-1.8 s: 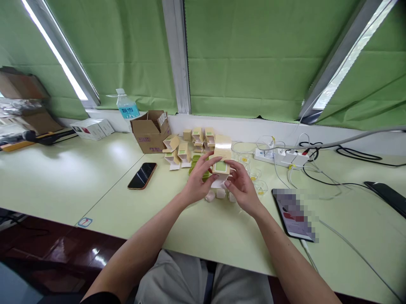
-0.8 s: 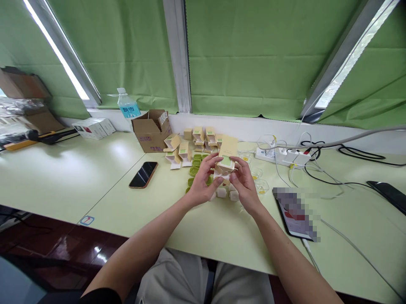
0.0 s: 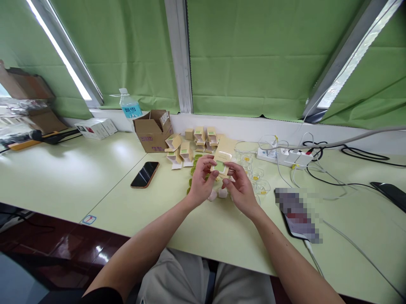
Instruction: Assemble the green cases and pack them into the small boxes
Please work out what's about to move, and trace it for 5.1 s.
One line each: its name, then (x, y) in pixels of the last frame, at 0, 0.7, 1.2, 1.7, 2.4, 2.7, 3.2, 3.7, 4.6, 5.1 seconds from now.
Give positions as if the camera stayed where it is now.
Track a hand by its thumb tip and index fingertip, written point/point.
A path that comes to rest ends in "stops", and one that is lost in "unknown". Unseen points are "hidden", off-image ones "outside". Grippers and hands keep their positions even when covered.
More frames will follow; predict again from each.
small tan paper box: (221, 163) (222, 156) (173, 165) (173, 173) stops
green plastic case: hidden hidden (192, 194) (192, 194) (192, 194) (193, 191) (216, 167) (219, 176) (222, 180) (223, 182)
small yellow plastic loop: hidden hidden hidden hidden hidden hidden (234, 172) (226, 175) hidden hidden
left hand: (217, 170)/(215, 165) (217, 170)/(212, 153) (178, 175)/(171, 162) (173, 177)/(161, 161) (199, 199)/(188, 189) (192, 195)/(190, 188) (212, 175)/(218, 162) (213, 181)/(220, 168) (217, 184)/(225, 172) (221, 186)/(227, 175)
right hand: (224, 177)/(224, 164) (224, 177)/(223, 167) (230, 178)/(226, 180) (244, 172)/(238, 173) (221, 178)/(218, 177) (224, 174)/(221, 174) (235, 174)/(233, 169) (231, 179)/(225, 176) (231, 181)/(224, 180) (231, 181)/(224, 183)

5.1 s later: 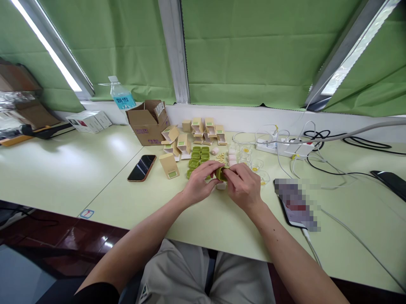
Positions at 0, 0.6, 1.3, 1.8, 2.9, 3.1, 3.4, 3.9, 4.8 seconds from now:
green plastic case: (221, 174) (220, 168) (218, 167) (219, 168) (220, 170) (220, 167) (220, 168) (220, 168) (216, 163)
left hand: (219, 177)/(225, 166) (218, 174)/(221, 161) (217, 175)/(219, 160) (218, 175)/(220, 161) (215, 175)/(221, 163) (216, 174)/(221, 161) (215, 174)/(221, 162) (216, 175)/(221, 161) (213, 171)/(215, 157)
right hand: (229, 172)/(222, 175) (229, 173)/(220, 170) (227, 173)/(220, 168) (225, 174)/(218, 169) (222, 177)/(217, 174) (223, 175)/(219, 170) (223, 175)/(217, 170) (222, 175)/(218, 172) (231, 171)/(227, 163)

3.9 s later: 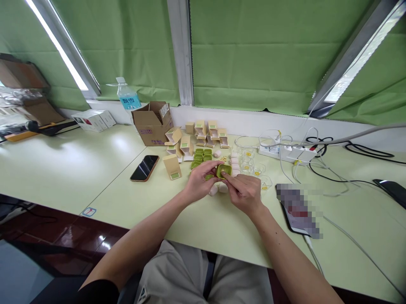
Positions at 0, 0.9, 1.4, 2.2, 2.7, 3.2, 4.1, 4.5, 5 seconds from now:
green plastic case: (223, 171) (219, 166) (209, 159) (217, 167) (221, 171) (223, 172) (218, 166) stops
small yellow plastic loop: hidden (208, 168) (209, 167) (209, 167) (214, 171) (216, 172) hidden hidden hidden
pale pink rounded insert: (223, 187) (223, 187) (223, 188) (232, 168) (230, 171) (230, 172) (221, 171) stops
left hand: (219, 177)/(225, 164) (216, 174)/(218, 159) (213, 168)/(207, 154) (219, 174)/(220, 160) (222, 177)/(226, 163) (226, 178)/(227, 164) (221, 170)/(226, 163) (224, 172)/(229, 167) (223, 175)/(227, 163)
right hand: (225, 178)/(221, 175) (234, 174)/(230, 166) (223, 190)/(221, 182) (227, 170)/(230, 163) (225, 173)/(225, 171) (225, 171)/(224, 171) (223, 177)/(221, 164) (224, 177)/(218, 166) (223, 176)/(217, 164)

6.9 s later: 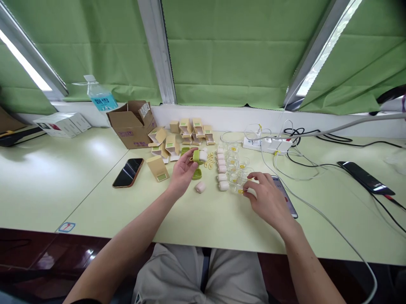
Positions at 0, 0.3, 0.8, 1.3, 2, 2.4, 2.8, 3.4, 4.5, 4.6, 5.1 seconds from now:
small tan paper box: (158, 169) (158, 169) (158, 169) (158, 169) (158, 169) (156, 165) (154, 162) (166, 184) (184, 200) (184, 200) (186, 198)
green plastic case: (197, 156) (198, 157) (200, 158) (206, 164) (208, 168) (213, 163) (214, 163) (215, 162) (185, 189) stops
small yellow plastic loop: (191, 157) (191, 158) (193, 160) hidden hidden (212, 155) (214, 155) (217, 155) (186, 188) stops
pale pink rounded insert: (203, 155) (205, 156) (206, 158) (212, 164) hidden hidden hidden hidden hidden hidden hidden
clear plastic cover with yellow sticker: (238, 189) (235, 163) (215, 162) (214, 165) (207, 173) (213, 171) (214, 170) (214, 169) hidden hidden hidden
left hand: (199, 161)/(197, 149) (200, 163)/(199, 149) (202, 165)/(202, 151) (206, 171)/(207, 154) (203, 167)/(208, 162) (178, 159)/(168, 145) (160, 166)/(151, 154) (161, 171)/(157, 164) (183, 185)/(176, 174) (182, 184)/(174, 178) (179, 184)/(183, 177)
right hand: (248, 190)/(246, 192) (232, 165)/(240, 162) (216, 163)/(214, 155) (213, 165)/(210, 155) (210, 169)/(210, 159) (213, 167)/(213, 156) (211, 168)/(215, 157) (211, 168)/(216, 157) (189, 197)/(183, 182) (192, 196)/(182, 184) (191, 197)/(182, 186)

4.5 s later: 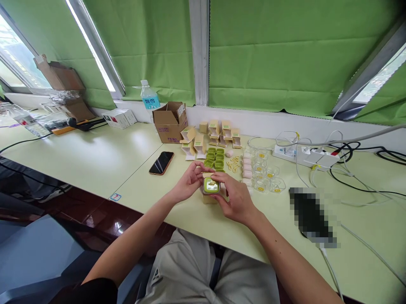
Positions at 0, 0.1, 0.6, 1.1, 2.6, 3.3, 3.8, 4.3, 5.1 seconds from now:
small tan paper box: (210, 195) (210, 195) (211, 193) (210, 192) (213, 195) (213, 191) (212, 164) (203, 125) (204, 132)
left hand: (210, 181)/(204, 170) (208, 180)/(201, 173) (205, 179)/(209, 174) (207, 178)/(211, 173) (207, 194)/(208, 193) (208, 198)/(211, 194) (209, 168)/(215, 155) (204, 127)/(201, 118) (206, 131)/(205, 123)
right hand: (213, 193)/(210, 179) (216, 193)/(209, 180) (214, 194)/(208, 182) (216, 197)/(209, 192) (218, 194)/(216, 195) (219, 196)/(219, 203) (240, 187)/(233, 182) (234, 190)/(229, 183) (225, 196)/(222, 186)

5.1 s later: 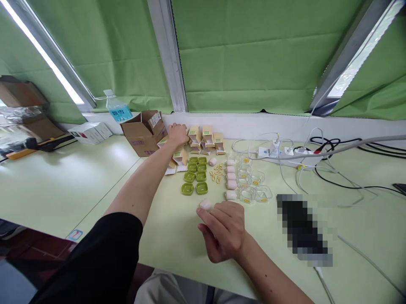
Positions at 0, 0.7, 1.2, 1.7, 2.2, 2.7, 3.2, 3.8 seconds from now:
green plastic case: (187, 189) (187, 189) (187, 189) (187, 189) (187, 186) (209, 171) (209, 179) (210, 178)
small yellow plastic loop: hidden hidden hidden hidden (219, 175) (230, 177) (227, 182) (225, 184)
left hand: (187, 140)/(185, 131) (186, 158)/(187, 158) (180, 167)/(182, 167) (193, 196)/(183, 183) (186, 191)/(184, 181) (206, 178)/(209, 164) (206, 185)/(211, 170) (206, 184)/(212, 169)
right hand: (201, 225)/(195, 215) (207, 216)/(209, 226) (234, 184)/(232, 186) (222, 182)/(218, 182) (224, 182)/(221, 179) (228, 179)/(227, 169) (226, 181)/(231, 180) (221, 184)/(223, 180)

